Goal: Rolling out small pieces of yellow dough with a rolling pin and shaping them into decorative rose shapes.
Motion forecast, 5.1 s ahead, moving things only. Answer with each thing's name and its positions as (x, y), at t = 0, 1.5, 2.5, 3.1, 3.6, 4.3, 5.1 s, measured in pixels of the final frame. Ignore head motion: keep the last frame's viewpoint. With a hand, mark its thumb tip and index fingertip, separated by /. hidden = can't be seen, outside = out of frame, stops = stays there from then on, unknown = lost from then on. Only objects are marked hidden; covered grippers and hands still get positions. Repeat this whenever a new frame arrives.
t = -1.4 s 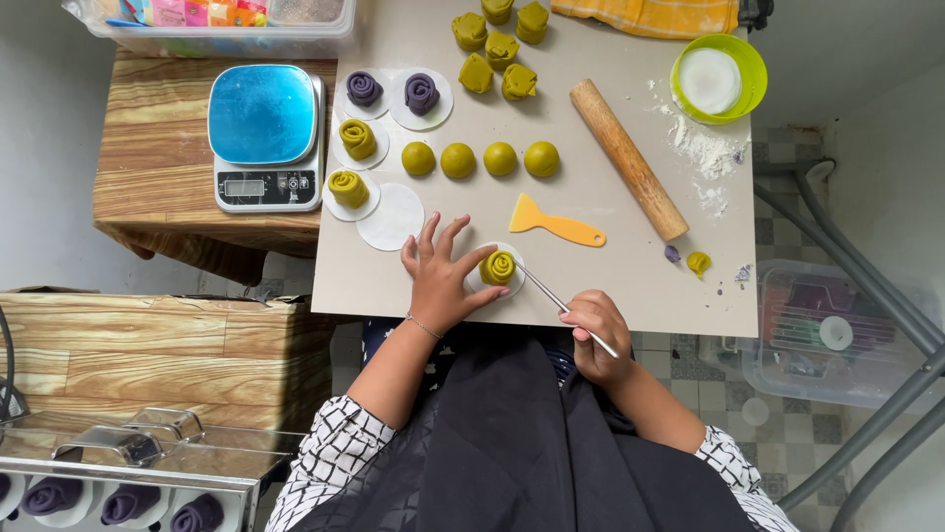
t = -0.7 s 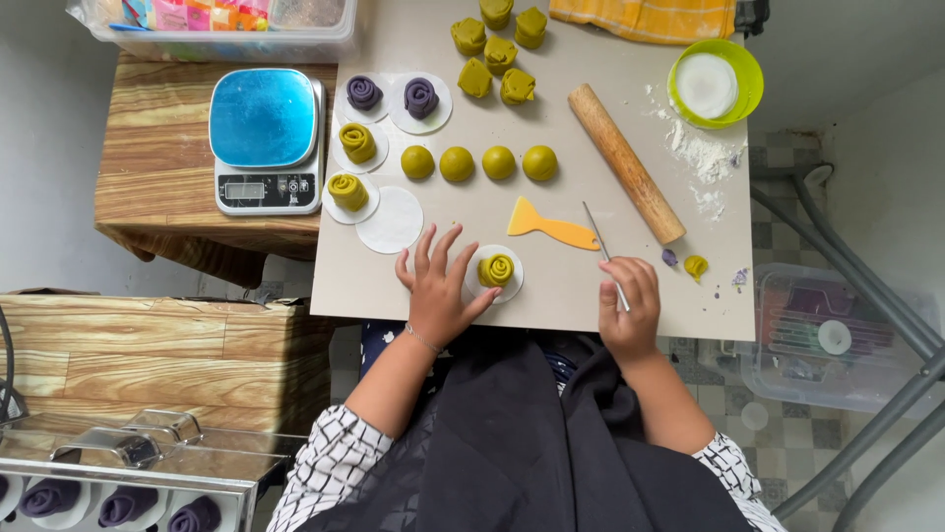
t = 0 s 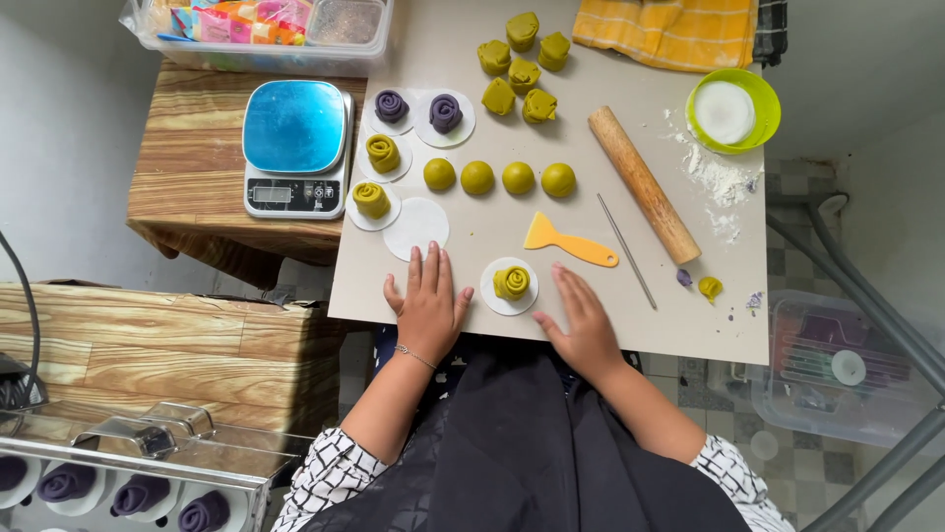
thin metal stick: (628, 251) (628, 251) (628, 251) (669, 244) (715, 233) stops
yellow dough rose on paper liner: (511, 282) (402, 242) (364, 249) stops
round white paper liner: (416, 228) (419, 308) (437, 280) (425, 237) stops
orange plastic scraper: (569, 242) (569, 242) (575, 244) (641, 232) (639, 214) stops
yellow dough ball: (558, 180) (558, 180) (558, 180) (558, 180) (557, 180) (541, 250) (546, 254)
wooden rolling pin: (644, 185) (644, 185) (644, 185) (644, 185) (644, 185) (644, 185) (661, 165)
left hand: (471, 288)/(444, 257) (417, 331)/(422, 329) (459, 334)/(445, 296) (471, 278)/(434, 253) (535, 275)/(519, 239) (529, 273)/(520, 238) (549, 267)/(551, 238)
right hand: (535, 310)/(553, 271) (422, 268)/(424, 230) (534, 270)/(541, 238) (591, 246)/(623, 215) (548, 193)/(552, 159) (540, 264)/(543, 234) (678, 206)/(703, 189)

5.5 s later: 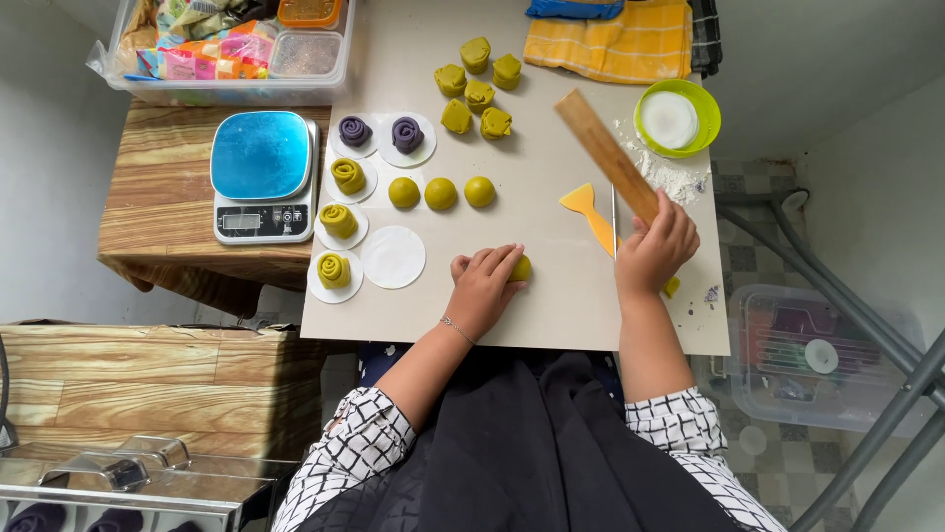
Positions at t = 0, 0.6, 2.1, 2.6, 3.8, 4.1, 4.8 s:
wooden rolling pin: (616, 166) (518, 262) (515, 266) (511, 278) (512, 256) stops
left hand: (522, 283)/(520, 249) (492, 260)/(473, 231) (491, 249)/(465, 214) (486, 282)/(465, 245) (487, 239)/(463, 200) stops
right hand: (638, 215)/(662, 193) (554, 274)/(548, 252) (550, 251)/(560, 221) (550, 277)/(559, 241) (548, 238)/(565, 207) (546, 233)/(564, 200) (545, 231)/(561, 199)

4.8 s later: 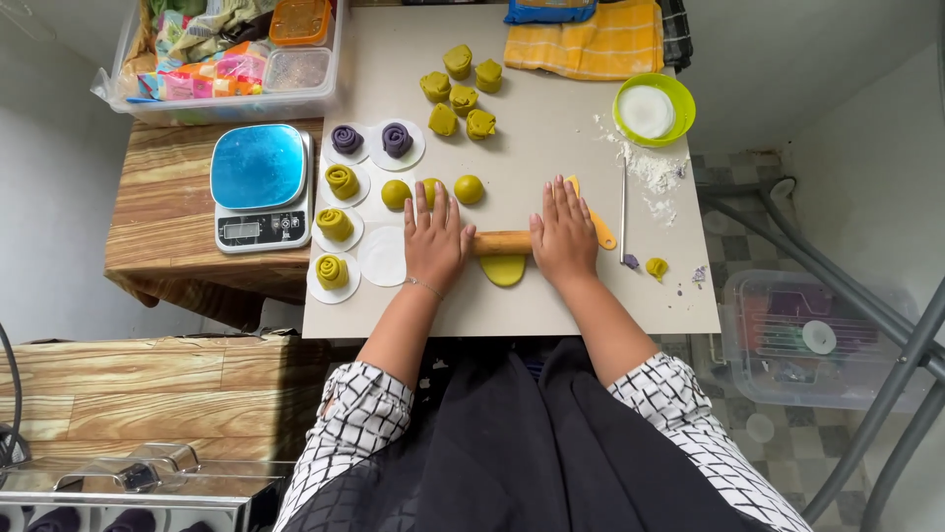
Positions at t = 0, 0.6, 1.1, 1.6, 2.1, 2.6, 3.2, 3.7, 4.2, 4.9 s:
wooden rolling pin: (502, 242) (502, 243) (498, 270) (502, 242) (502, 250) (501, 241) (500, 258) (500, 272) (503, 245) (502, 242)
left hand: (476, 225)/(452, 199) (474, 228)/(450, 195) (471, 294)/(449, 254) (464, 211)/(460, 184) (470, 228)/(439, 197) (468, 207)/(441, 175) (472, 250)/(448, 215) (474, 287)/(451, 247) (475, 222)/(447, 185) (475, 218)/(452, 185)
right hand: (533, 218)/(547, 188) (533, 226)/(547, 196) (529, 296)/(539, 255) (529, 218)/(541, 196) (533, 227)/(542, 201) (532, 210)/(550, 173) (532, 247)/(545, 215) (534, 278)/(545, 244) (532, 217)/(548, 185) (533, 211)/(549, 183)

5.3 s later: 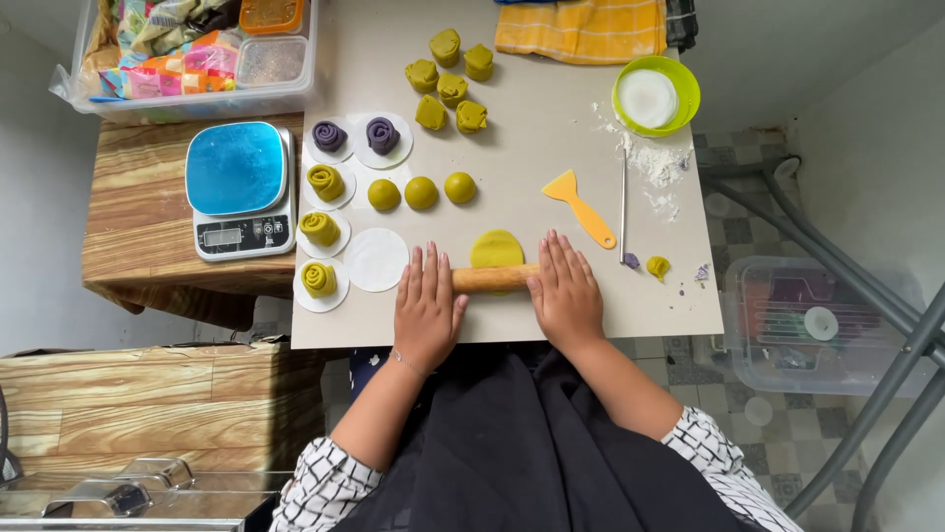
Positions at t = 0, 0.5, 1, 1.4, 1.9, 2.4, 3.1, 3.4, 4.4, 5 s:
wooden rolling pin: (495, 278) (496, 261) (500, 237) (494, 272) (497, 244) (496, 259) (494, 275) (495, 259) (496, 291) (494, 284)
left hand: (468, 298)/(445, 256) (468, 259)/(446, 221) (469, 208)/(439, 172) (468, 290)/(444, 249) (468, 232)/(445, 193) (460, 259)/(450, 232) (467, 270)/(451, 232) (463, 236)/(450, 191) (467, 297)/(448, 254) (466, 283)/(446, 246)
right hand: (531, 280)/(541, 244) (530, 248)/(540, 213) (536, 201)/(553, 168) (532, 274)/(544, 236) (530, 216)/(545, 178) (534, 247)/(546, 214) (529, 264)/(534, 240) (526, 223)/(538, 191) (533, 290)/(545, 251) (533, 279)/(545, 243)

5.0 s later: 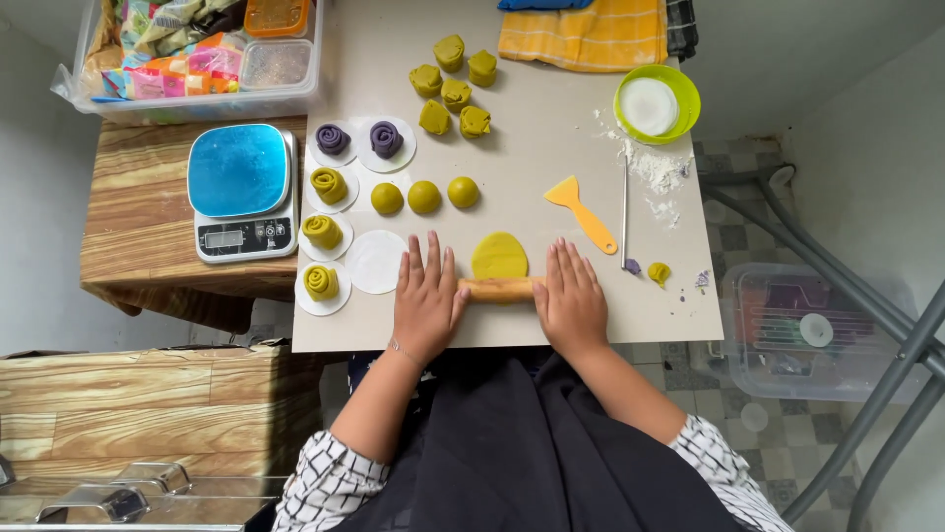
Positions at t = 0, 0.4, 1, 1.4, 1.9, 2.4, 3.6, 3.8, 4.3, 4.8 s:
wooden rolling pin: (498, 290) (499, 258) (499, 261) (498, 285) (501, 255) (500, 256) (496, 281) (499, 252) (497, 276) (496, 247)
left hand: (470, 289)/(450, 251) (468, 224)/(445, 189) (465, 237)/(442, 201) (473, 293)/(448, 246) (471, 234)/(444, 198) (467, 236)/(442, 196) (468, 291)/(442, 250) (466, 230)/(437, 192) (467, 287)/(440, 246) (462, 225)/(434, 189)
right hand: (536, 285)/(549, 250) (536, 219)/(551, 193) (536, 228)/(552, 199) (532, 283)/(548, 247) (533, 222)/(548, 194) (535, 223)/(550, 194) (537, 277)/(548, 244) (537, 218)/(552, 187) (533, 274)/(548, 237) (528, 217)/(547, 183)

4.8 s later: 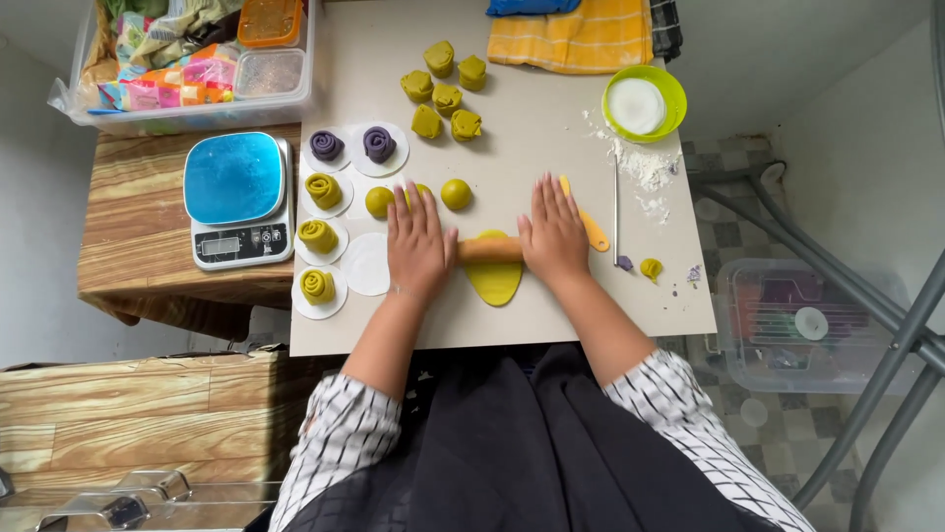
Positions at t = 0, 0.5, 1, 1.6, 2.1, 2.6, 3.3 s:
left hand: (456, 228)/(428, 193) (453, 203)/(421, 172) (459, 276)/(431, 237) (463, 280)/(437, 240) (449, 230)/(438, 192) (457, 249)/(457, 213) (463, 243)/(443, 207)
right hand: (521, 218)/(538, 185) (519, 192)/(539, 158) (522, 261)/(531, 227) (525, 262)/(534, 226) (520, 227)/(534, 199) (522, 231)/(527, 205) (518, 237)/(529, 204)

